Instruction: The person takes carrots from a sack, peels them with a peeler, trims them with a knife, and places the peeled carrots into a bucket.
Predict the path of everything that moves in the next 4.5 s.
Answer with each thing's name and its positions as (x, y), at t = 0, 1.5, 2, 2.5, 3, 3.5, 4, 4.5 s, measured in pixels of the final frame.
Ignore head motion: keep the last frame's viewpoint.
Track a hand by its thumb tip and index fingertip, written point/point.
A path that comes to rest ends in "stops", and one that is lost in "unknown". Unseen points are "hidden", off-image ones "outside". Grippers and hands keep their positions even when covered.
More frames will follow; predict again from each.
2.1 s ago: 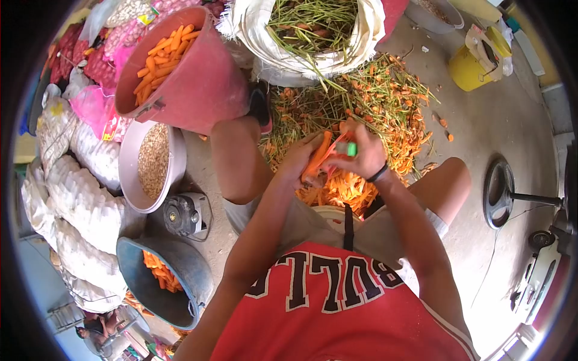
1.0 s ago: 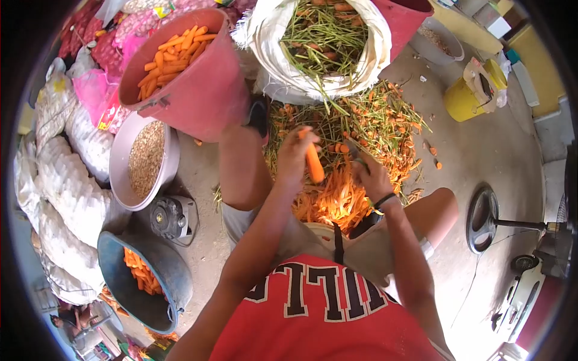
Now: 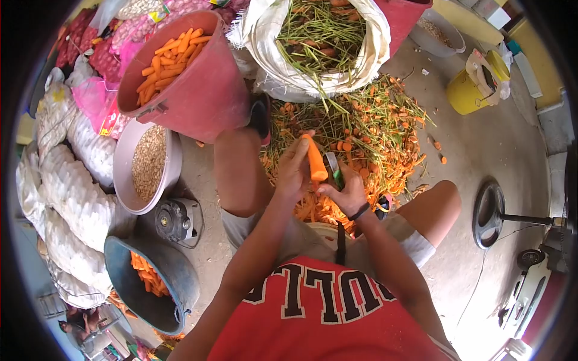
green-handled knife: (335, 170) (356, 158) (351, 165) (321, 186) (303, 185) (260, 129) (253, 142) (256, 144)
orange-red peeler: hidden (298, 128) (321, 157) (303, 155) (280, 153) (253, 151) (246, 160) (243, 167)
left hand: (303, 142)/(311, 133) (266, 87)/(286, 79) (314, 161)/(333, 152) (317, 184)/(322, 176) (268, 179)/(280, 164) (220, 127)/(231, 111) (219, 137)/(229, 125) (227, 139)/(238, 129)
right hand: (316, 188)/(330, 171) (345, 165)/(344, 151) (342, 171)/(345, 158) (331, 198)/(331, 175) (314, 173)/(318, 167) (282, 180)/(287, 175) (311, 174)/(312, 168) (300, 168)/(303, 173)

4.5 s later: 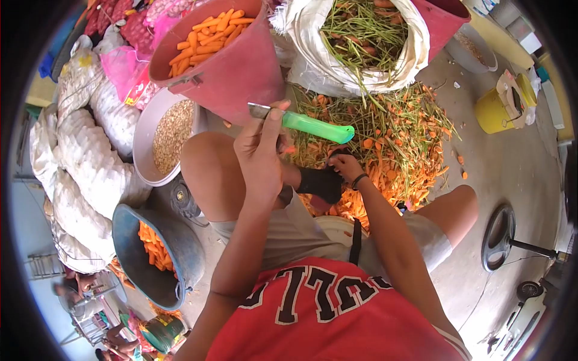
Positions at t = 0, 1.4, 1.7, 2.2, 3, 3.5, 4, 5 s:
green-handled knife: (303, 123) (322, 137) (329, 149) (351, 162) (449, 148) (441, 158) (400, 158) (380, 176)
orange-red peeler: (285, 144) hidden hidden (329, 164) (432, 128) (413, 153) (374, 164) (368, 195)
thick carrot: hidden hidden hidden hidden hidden hidden outside (367, 136)
left hand: (274, 113)/(285, 105) (296, 128)/(305, 119) (311, 140)/(318, 131) (346, 155)/(350, 149) (435, 101)/(435, 100) (371, 55)/(365, 51) (398, 5)/outside (370, 134)/(365, 122)
right hand: (329, 160)/(330, 166) (326, 197)/(329, 194) (339, 179)/(344, 177) (374, 184)/(380, 179) (437, 137)/(435, 134) (429, 156)/(429, 150) (390, 157)/(389, 151) (376, 183)/(377, 179)

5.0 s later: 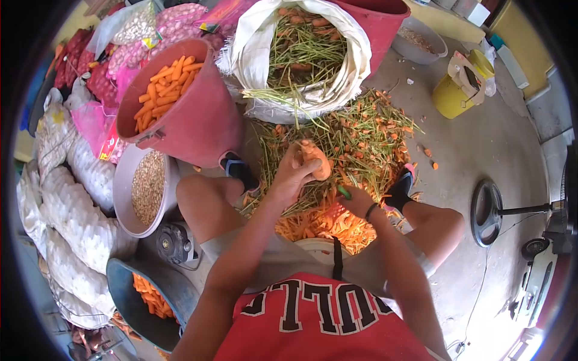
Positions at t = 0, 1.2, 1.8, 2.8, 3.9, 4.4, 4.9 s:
green-handled knife: (342, 191) (357, 184) (370, 165) (347, 167) (339, 175) (355, 160) (368, 150)
orange-red peeler: (335, 212) (350, 209) (349, 181) (331, 180) (318, 191) (335, 178) (345, 166)
thick carrot: (315, 160) (313, 190) (309, 183) (309, 191) (307, 190) (309, 197) (310, 192)
left hand: (317, 159)/(313, 147) (323, 192)/(314, 177) (316, 183)/(317, 175) (307, 172)/(312, 176) (304, 171)/(311, 177) (309, 174)/(316, 183) (304, 170)/(311, 178)
right hand: (339, 199)/(340, 195) (350, 198)/(360, 193) (348, 178)/(360, 163) (329, 181)/(339, 160) (322, 191)/(335, 167) (335, 181)/(348, 156) (344, 162)/(358, 148)

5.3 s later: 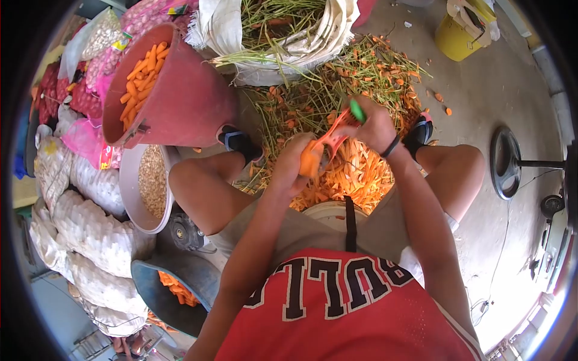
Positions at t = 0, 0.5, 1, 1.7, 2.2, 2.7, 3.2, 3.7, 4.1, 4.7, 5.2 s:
green-handled knife: (356, 110) (369, 100) (336, 129) (339, 128) (371, 109) (348, 134) (337, 139) (333, 137) (340, 136) (379, 85) (373, 86)
orange-red peeler: (333, 136) (343, 121) (315, 152) (317, 153) (347, 125) (325, 152) hidden hidden hidden (352, 103) (348, 89)
thick carrot: (310, 160) (309, 156) (305, 150) (304, 153) (306, 143) (294, 136) (301, 137) (301, 137) (298, 135) (120, 57) hidden
left hand: (306, 136)/(314, 141) (302, 132)/(317, 140) (303, 128)/(314, 136) (307, 132)/(317, 137) (298, 127)/(310, 128) (288, 124)/(305, 125) (318, 151)/(317, 125) (321, 152)/(320, 126) (318, 147)/(316, 123) (305, 44)/(325, 39) (266, 41)/(264, 43)
right hand: (337, 132)/(350, 107) (345, 118)/(359, 99) (322, 144)/(332, 118) (322, 144)/(330, 112) (352, 112)/(360, 115) (336, 137)/(345, 129) (326, 146)/(324, 139) (324, 145)/(318, 143) (337, 145)/(342, 160) (363, 89)/(355, 79) (368, 89)/(360, 77)

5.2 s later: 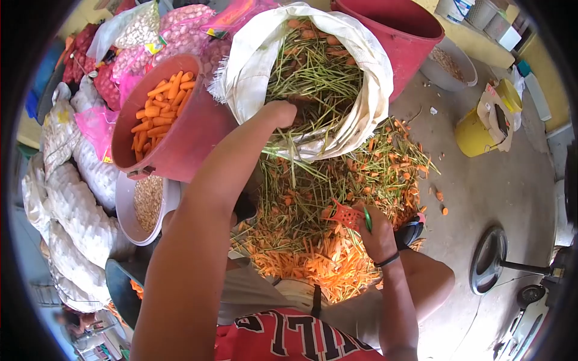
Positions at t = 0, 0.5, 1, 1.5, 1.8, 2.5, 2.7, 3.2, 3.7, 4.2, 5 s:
green-handled knife: (368, 218) (354, 227) (347, 246) (327, 251) (333, 244) (317, 265) (372, 232) (318, 269) (351, 240) (345, 250) (319, 268)
orange-red peeler: (343, 216) (341, 240) (329, 261) (310, 265) (317, 264) (293, 274) (340, 234) (291, 274) (322, 246) (315, 253) (294, 274)
tapered carrot: hidden (307, 87) (284, 219) (294, 240) (294, 249) (288, 258) (289, 265) (285, 256) (286, 266) (285, 260) (286, 260)
left hand: (285, 120)/(284, 119) (309, 97)/(293, 93) (280, 218)/(283, 208) (292, 244)/(295, 232) (291, 251)/(296, 236) (292, 245)/(303, 234) (289, 254)/(301, 244) (288, 242)/(298, 231) (292, 249)/(301, 240) (288, 243)/(300, 237) (290, 242)/(301, 236)
right hand: (362, 220)/(359, 206) (355, 233)/(355, 225) (342, 252)/(344, 241) (320, 256)/(323, 247) (322, 256)/(331, 242) (299, 271)/(309, 255) (334, 241)/(352, 223) (297, 276)/(308, 259) (323, 247)/(340, 230) (316, 255)/(331, 239) (300, 271)/(312, 253)

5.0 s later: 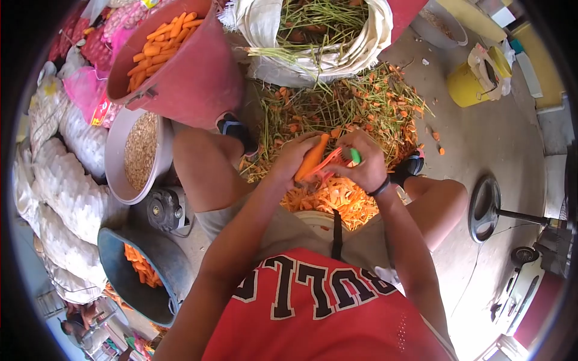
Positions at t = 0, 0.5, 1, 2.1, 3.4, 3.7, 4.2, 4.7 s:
green-handled knife: (352, 155) (382, 130) (382, 126) hidden (394, 140) (391, 141) (392, 144) (394, 148)
orange-red peeler: (325, 166) (353, 137) (356, 135) (343, 183) (383, 164) (380, 164) (384, 168) (387, 172)
tapered carrot: (312, 158) (311, 167) (316, 172) (316, 134) hidden hidden hidden hidden
left hand: (317, 134)/(326, 133) (320, 144)/(326, 142) (332, 152)/(336, 143) (321, 137)/(319, 131) (224, 69)/(218, 61) (219, 72)/(216, 65) (105, 242)/(101, 237) unknown
right hand: (332, 163)/(344, 138) (354, 135)/(372, 120) (364, 131)/(378, 118) (346, 168)/(359, 175) (387, 146)/(394, 142) (385, 147)/(390, 142) (386, 151)/(391, 144) (389, 156)/(394, 152)

